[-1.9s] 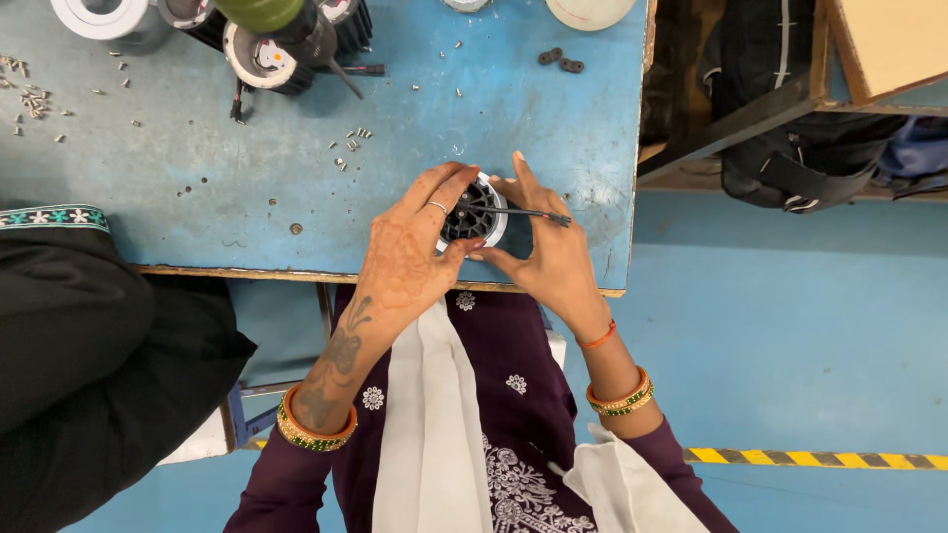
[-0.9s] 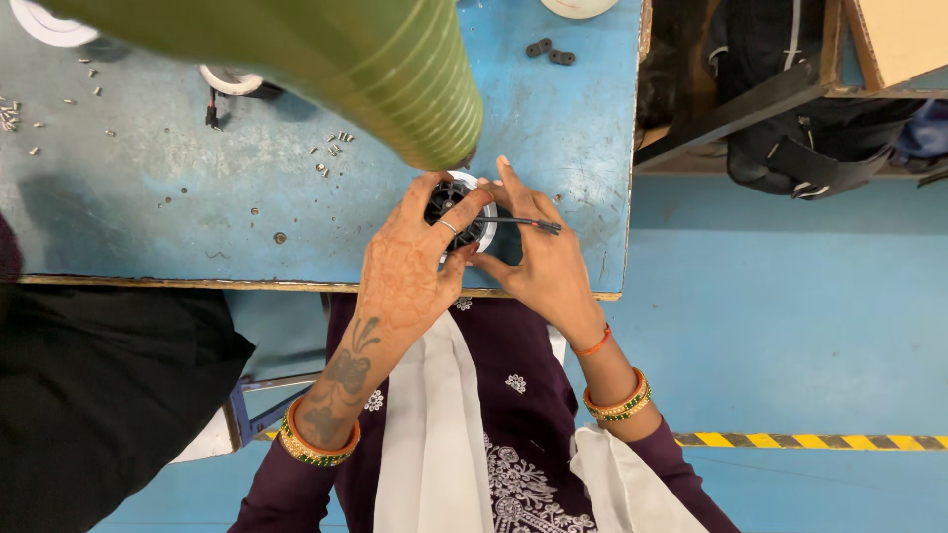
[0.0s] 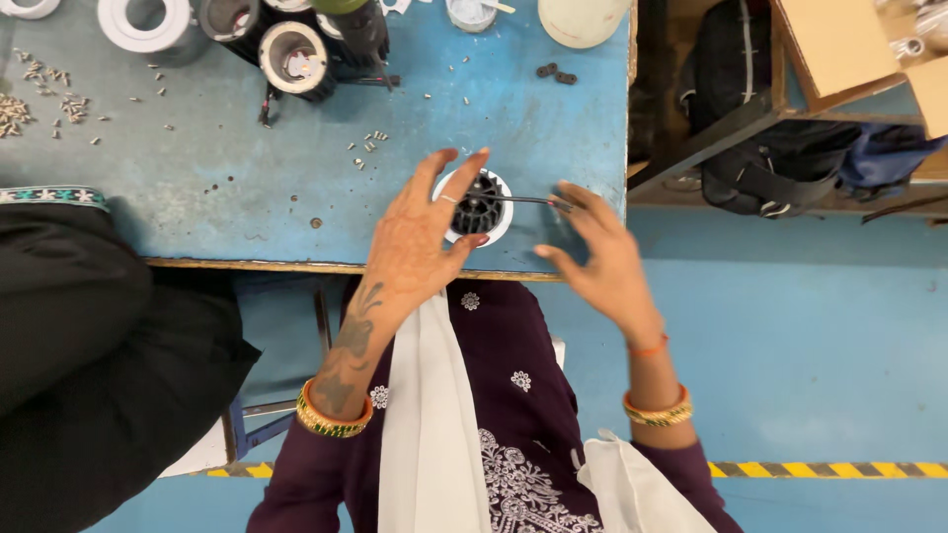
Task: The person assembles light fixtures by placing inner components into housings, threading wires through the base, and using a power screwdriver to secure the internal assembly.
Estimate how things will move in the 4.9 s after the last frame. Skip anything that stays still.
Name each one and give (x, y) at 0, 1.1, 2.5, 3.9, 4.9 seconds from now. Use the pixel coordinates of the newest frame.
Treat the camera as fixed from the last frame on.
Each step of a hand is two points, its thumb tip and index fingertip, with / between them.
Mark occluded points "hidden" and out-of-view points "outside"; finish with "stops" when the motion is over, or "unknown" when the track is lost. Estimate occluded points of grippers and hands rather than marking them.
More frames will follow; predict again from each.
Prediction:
green power screwdriver: (341, 7) (585, 34) (547, 78) (579, 59) (850, 148)
left hand: (480, 241)/(483, 155) (381, 129)/(374, 128) (451, 221)/(422, 211) (485, 252)/(435, 141) (575, 216)/(530, 191)
right hand: (535, 252)/(558, 197) outside (627, 64)/(493, 37) (693, 13)/(579, 8) outside/(863, 28)

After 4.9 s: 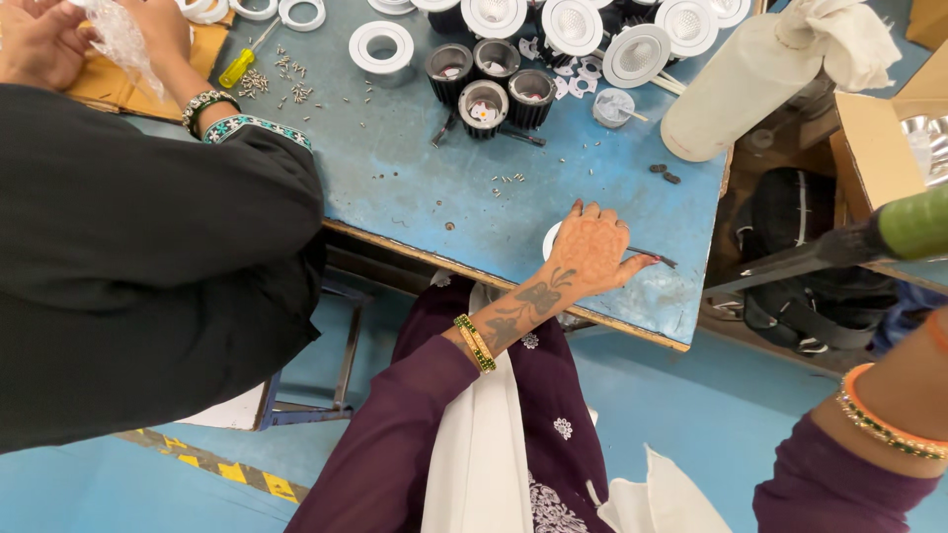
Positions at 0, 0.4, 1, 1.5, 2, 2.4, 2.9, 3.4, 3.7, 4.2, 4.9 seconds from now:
black finned light fixture with white rim and wire: (575, 244) (593, 253) (590, 247) (589, 245) (590, 244) (579, 240) (586, 243) stops
green power screwdriver: (911, 230) (912, 232) (857, 182) (859, 160) (847, 156) (818, 154) (787, 159) (773, 162) (772, 161) (772, 159) (779, 154)
small silver screw: hidden hidden (699, 257) (690, 253) (680, 253) (676, 238) hidden hidden hidden hidden hidden
left hand: (652, 265)/(613, 239) (636, 221)/(625, 207) (625, 218)/(616, 217) (616, 217)/(609, 232) (618, 216)/(610, 232) (603, 205)/(600, 221) (607, 206)/(599, 223) (607, 205)/(598, 221) (608, 204)/(596, 221) (607, 207)/(589, 221) (614, 214)/(603, 221)
right hand: outside/(928, 147) outside/(881, 152) (921, 189)/(849, 161) (887, 184)/(827, 156) (871, 192)/(788, 172) (863, 191)/(754, 150) (829, 185)/(750, 140) (810, 188)/(730, 146) (804, 189)/(723, 141) (791, 200)/(700, 157) (787, 206)/(720, 151)

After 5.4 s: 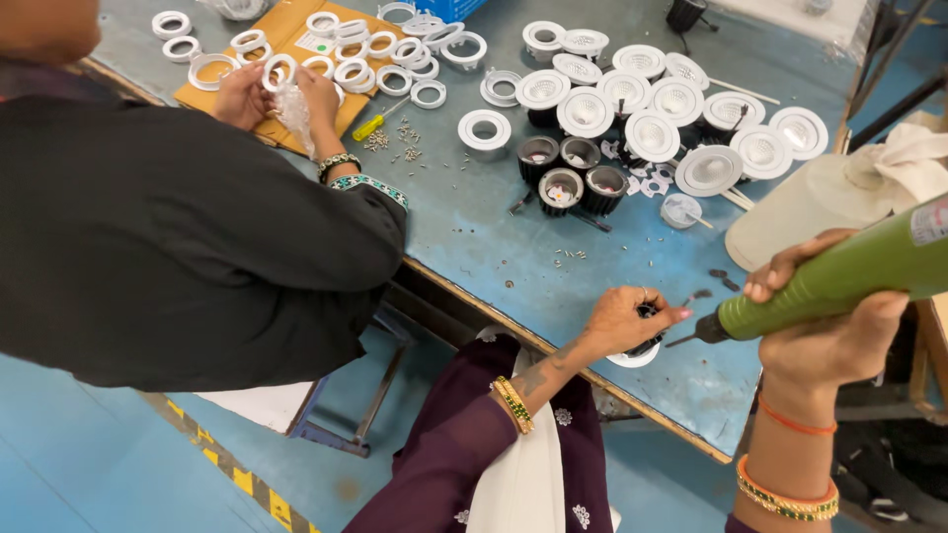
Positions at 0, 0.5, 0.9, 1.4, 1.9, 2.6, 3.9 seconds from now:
green power screwdriver: (852, 274) (872, 292) (859, 297) (844, 304) (820, 304) (813, 292) (767, 312)
left hand: (683, 315)/(665, 317) (633, 357)/(662, 291) (641, 352)/(658, 282) (626, 352)/(645, 260) (625, 361)/(652, 272) (634, 367)/(649, 275) (636, 366)/(649, 288)
right hand: (895, 317)/(807, 278) (935, 333)/(842, 295) (919, 339)/(833, 301) (909, 340)/(833, 301) (883, 324)/(813, 301) (861, 318)/(789, 288) (792, 292)/(779, 295)

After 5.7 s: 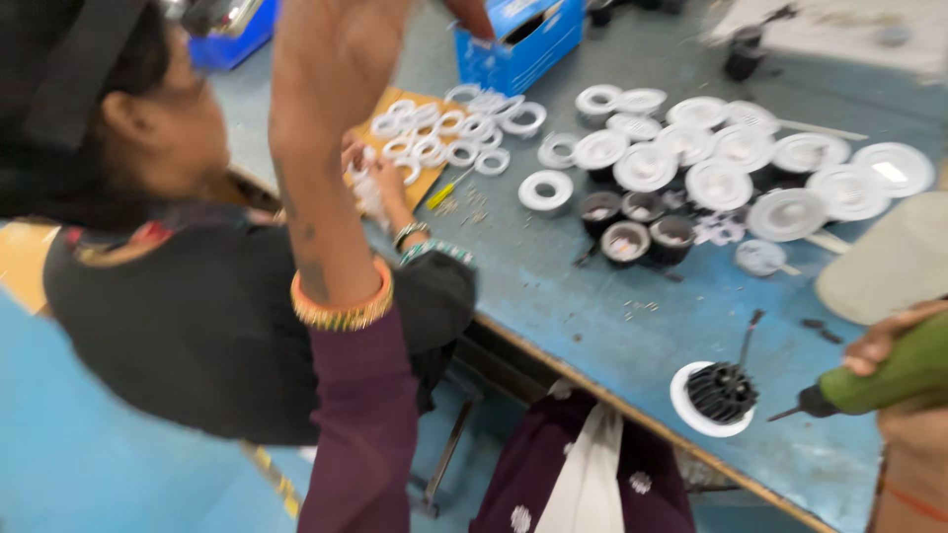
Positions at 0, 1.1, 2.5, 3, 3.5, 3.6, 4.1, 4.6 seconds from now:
black finned light fixture with white rim and wire: (717, 395) (717, 395) (703, 388) (706, 392) (696, 390) (691, 388) (687, 378) (687, 378)
green power screwdriver: (896, 370) outside outside outside outside outside outside (925, 336)
right hand: (937, 379)/(877, 353) outside/(887, 326) outside/(893, 333) outside/(892, 338) outside/(900, 346) outside/(899, 347) outside/(889, 351) outside/(863, 348)

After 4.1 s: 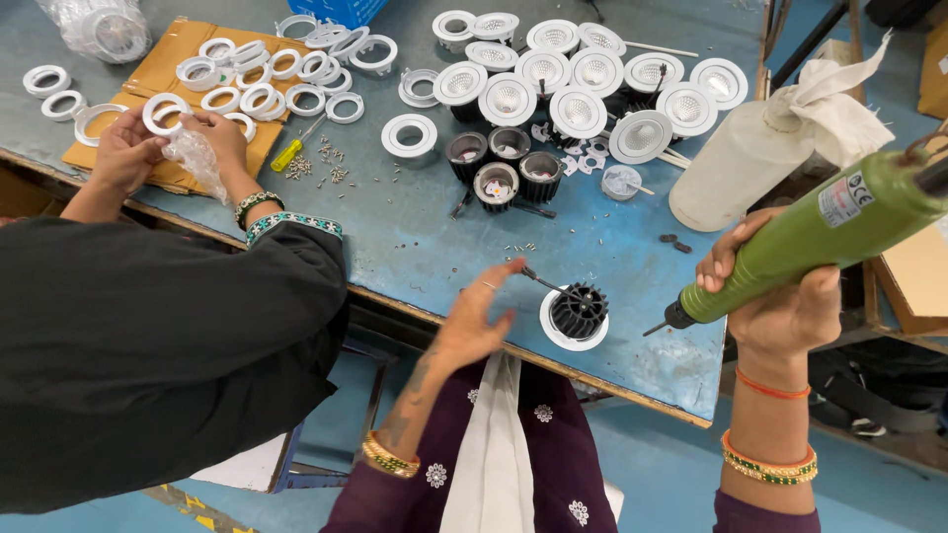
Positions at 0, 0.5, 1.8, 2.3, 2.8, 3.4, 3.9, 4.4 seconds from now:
green power screwdriver: (800, 237) (774, 241) (778, 245) (787, 247) (796, 252) (749, 263) (768, 264) (790, 262)
small silver screw: hidden hidden hidden hidden (590, 365) (591, 358) (593, 352) (630, 337)
left hand: (516, 321)/(525, 266) (416, 259)/(416, 245) (514, 250)/(508, 241) (484, 264)/(479, 263) (588, 365)/(561, 347) (591, 356)/(571, 343) (597, 354)/(583, 341) (562, 330)/(546, 320)
right hand: (836, 283)/(745, 258) (799, 282)/(725, 257) (798, 288)/(726, 251) (803, 291)/(730, 251) (821, 310)/(709, 262) (782, 310)/(681, 258) (801, 320)/(694, 259) (850, 308)/(736, 248)

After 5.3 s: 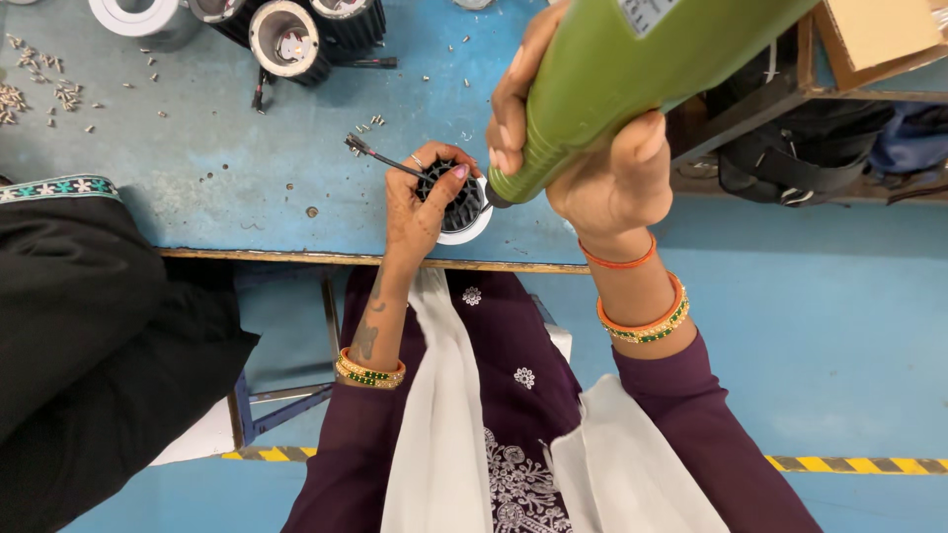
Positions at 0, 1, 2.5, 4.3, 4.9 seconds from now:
black finned light fixture with white rim and wire: (455, 201) (445, 215) (460, 404) (470, 417) (489, 410)
green power screwdriver: (615, 74) (640, 68) hidden hidden (447, 61)
left hand: (462, 168)/(469, 166) (432, 174)/(449, 172) (545, 398)/(447, 355) (402, 358)/(420, 299) (437, 303)/(423, 243)
right hand: (659, 137)/(528, 68) (715, 123)/(605, 18) (605, 320)/(537, 200) (568, 335)/(490, 254) (570, 339)/(496, 269)

